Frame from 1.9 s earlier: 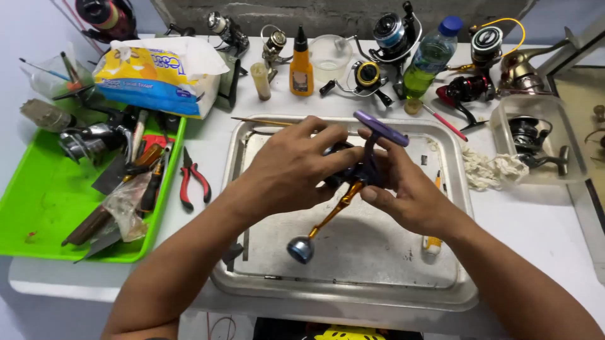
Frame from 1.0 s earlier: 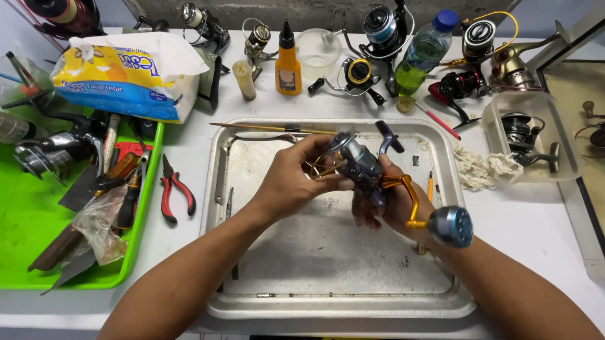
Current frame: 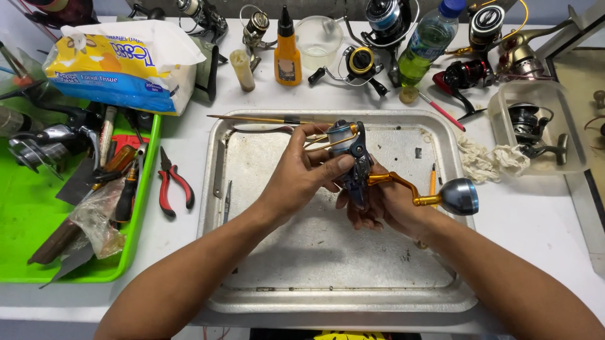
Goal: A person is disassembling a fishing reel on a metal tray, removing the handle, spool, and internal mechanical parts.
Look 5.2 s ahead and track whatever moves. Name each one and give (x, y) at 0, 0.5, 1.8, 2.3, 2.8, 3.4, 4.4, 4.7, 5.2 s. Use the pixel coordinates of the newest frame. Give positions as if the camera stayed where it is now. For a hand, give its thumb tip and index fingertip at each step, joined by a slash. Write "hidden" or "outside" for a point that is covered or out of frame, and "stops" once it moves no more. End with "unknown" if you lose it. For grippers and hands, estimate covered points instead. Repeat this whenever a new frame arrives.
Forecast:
blue spinning fishing reel: (353, 159) (352, 158) (352, 133) (353, 136) (352, 136) (350, 148) stops
gold reel handle with blue knob: (418, 196) (418, 192) (336, 184) (330, 183) (324, 180) (321, 191) (363, 206) (366, 202) (360, 202)
left hand: (352, 162)/(331, 130) (349, 157)/(331, 127) (324, 145)/(316, 98) (323, 142)/(313, 98) (328, 145)/(314, 113) (335, 146)/(324, 116) (333, 141)/(327, 126) stops
right hand: (373, 153)/(353, 202) (367, 147)/(333, 193) (373, 168)/(377, 128) (366, 174)/(373, 128) (361, 176)/(370, 128) (351, 194)/(362, 137) (384, 167)/(359, 138) (385, 166)/(358, 141) (399, 162)/(358, 133)

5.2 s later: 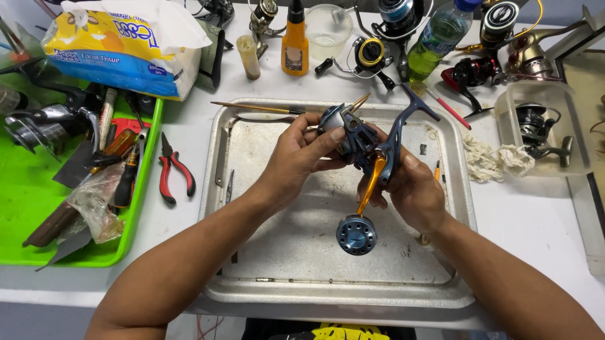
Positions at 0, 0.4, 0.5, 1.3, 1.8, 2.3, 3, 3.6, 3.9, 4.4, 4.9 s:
blue spinning fishing reel: (357, 140) (359, 140) (359, 141) (357, 146) (359, 144) (357, 139) (379, 158) (387, 156) (368, 157) (408, 130) (410, 130)
gold reel handle with blue knob: (367, 196) (364, 198) (368, 193) (402, 172) (414, 168) (381, 192) (337, 204) (379, 191) (371, 194) (372, 162) (368, 157)
left hand: (344, 130)/(337, 121) (344, 130)/(337, 120) (344, 129)/(337, 125) (346, 128)/(335, 143) (347, 127)/(332, 145) (343, 131)/(334, 130) (355, 158)/(367, 129) (384, 197)/(361, 226) (370, 203)/(342, 210) (356, 168)/(356, 142) (342, 154)/(352, 152)
right hand: (409, 157)/(368, 127) (398, 162)/(368, 124) (401, 163)/(365, 135) (405, 165)/(367, 173) (402, 150)/(369, 175) (396, 155)/(359, 156) (380, 192)/(364, 133) (400, 166)/(379, 135) (374, 164)/(364, 139) (416, 137)/(415, 120) (422, 134)/(409, 119)

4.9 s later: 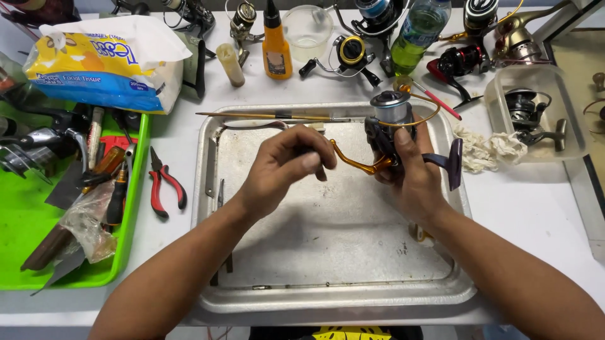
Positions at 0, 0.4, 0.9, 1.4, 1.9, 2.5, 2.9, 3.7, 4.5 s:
blue spinning fishing reel: (392, 127) (381, 135) (392, 127) (387, 135) (382, 134) (389, 127) stops
gold reel handle with blue knob: (347, 160) (362, 201) (349, 162) (362, 183) (364, 194) (369, 200) (345, 167) (360, 184) (365, 191)
left hand: (319, 159)/(331, 156) (339, 284)/(383, 266) (320, 180)/(342, 171) (351, 185)/(348, 194) (368, 276)/(375, 254) (371, 287)/(385, 269) (335, 181)/(342, 180) (349, 248)/(366, 237) (375, 261)/(370, 252)
right hand: (403, 131)/(391, 116) (391, 141)/(385, 123) (409, 128)/(392, 115) (410, 135)/(384, 123) (403, 137)/(384, 121) (415, 132)/(390, 116) (419, 130)/(390, 117) (413, 139)/(387, 130) (427, 132)/(391, 119)

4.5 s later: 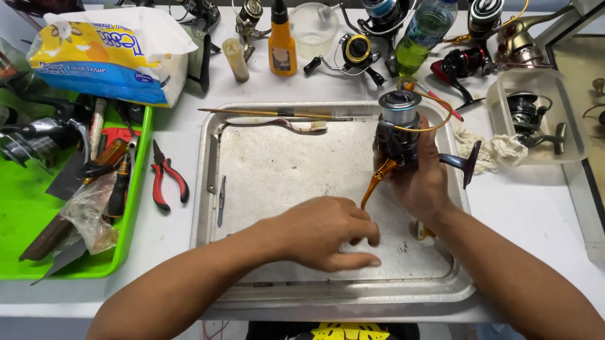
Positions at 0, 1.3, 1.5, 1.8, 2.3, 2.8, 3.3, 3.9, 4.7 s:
blue spinning fishing reel: (399, 127) (354, 144) (342, 166) (339, 177) (351, 190) (347, 181) (352, 176) stops
gold reel handle with blue knob: (370, 189) (329, 142) (317, 135) (320, 142) (315, 135) (323, 143) (333, 152) (345, 131) (359, 119)
left hand: (378, 258)/(372, 250) (297, 146)/(287, 148) (267, 123)/(265, 133) (273, 127)/(273, 139) (254, 119)/(264, 130) (262, 125)/(271, 135) (280, 139)/(294, 142) (310, 131)/(315, 113) (327, 157)/(305, 87)
right hand: (433, 131)/(396, 118) (354, 157)/(368, 120) (336, 177)/(345, 137) (343, 171)/(345, 158) (352, 169)/(357, 166) (349, 158)/(363, 147) (400, 130)/(365, 134) (383, 152)/(369, 142) (393, 140)/(379, 131)

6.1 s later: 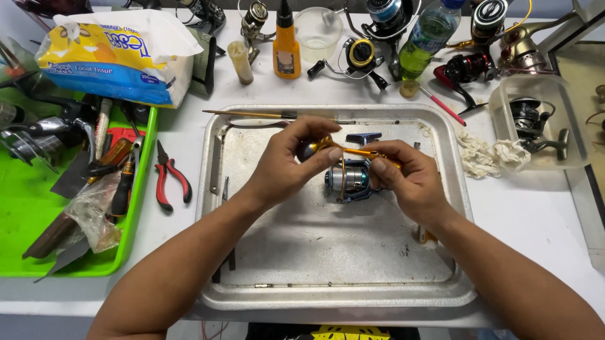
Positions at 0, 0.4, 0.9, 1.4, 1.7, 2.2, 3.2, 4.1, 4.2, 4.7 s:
gold reel handle with blue knob: (349, 150) (351, 144) (354, 150) (355, 150) (353, 154) (355, 167) (365, 176) (354, 162) (352, 157) (351, 152)
left hand: (339, 158)/(337, 130) (335, 147)/(340, 144) (341, 158)/(342, 155) (341, 157)/(344, 156) (341, 159)/(342, 156) (347, 171)/(349, 170) (349, 175)/(351, 179) (340, 162)/(343, 160) (334, 156)/(339, 154) (335, 153)/(336, 151)
right hand: (373, 162)/(363, 148) (396, 153)/(402, 132) (393, 151)/(396, 134) (401, 145)/(400, 137) (390, 153)/(392, 139) (368, 175)/(365, 161) (358, 178)/(355, 168) (373, 165)/(382, 154) (370, 164)/(378, 154) (383, 156)/(387, 142)

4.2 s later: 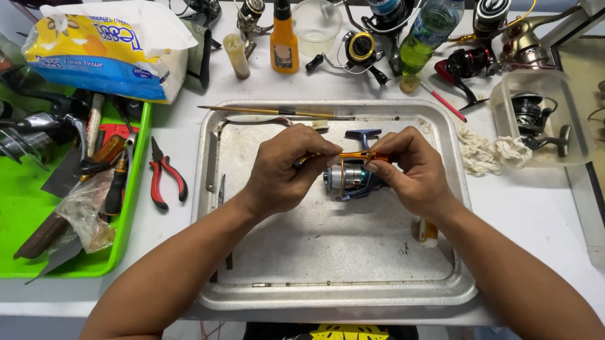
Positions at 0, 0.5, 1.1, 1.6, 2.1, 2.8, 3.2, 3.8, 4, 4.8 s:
gold reel handle with blue knob: (352, 155) (351, 150) (352, 159) (356, 165) (358, 191) (349, 159) (356, 181) (354, 173) (355, 167) (354, 163)
left hand: (334, 155)/(339, 153) (334, 151)/(336, 150) (339, 159)/(342, 158) (343, 162)/(343, 162) (348, 186)/(351, 181) (350, 189)/(358, 142) (348, 182)/(360, 156) (340, 170)/(351, 157) (338, 163)/(355, 157) (346, 177)/(345, 151)
right hand: (370, 162)/(378, 152) (383, 154)/(388, 139) (371, 165)/(375, 155) (366, 172)/(371, 164) (353, 196)/(351, 188) (373, 159)/(371, 155) (363, 176)/(354, 163) (352, 191)/(359, 194) (351, 191)/(353, 190) (361, 184)/(346, 173)

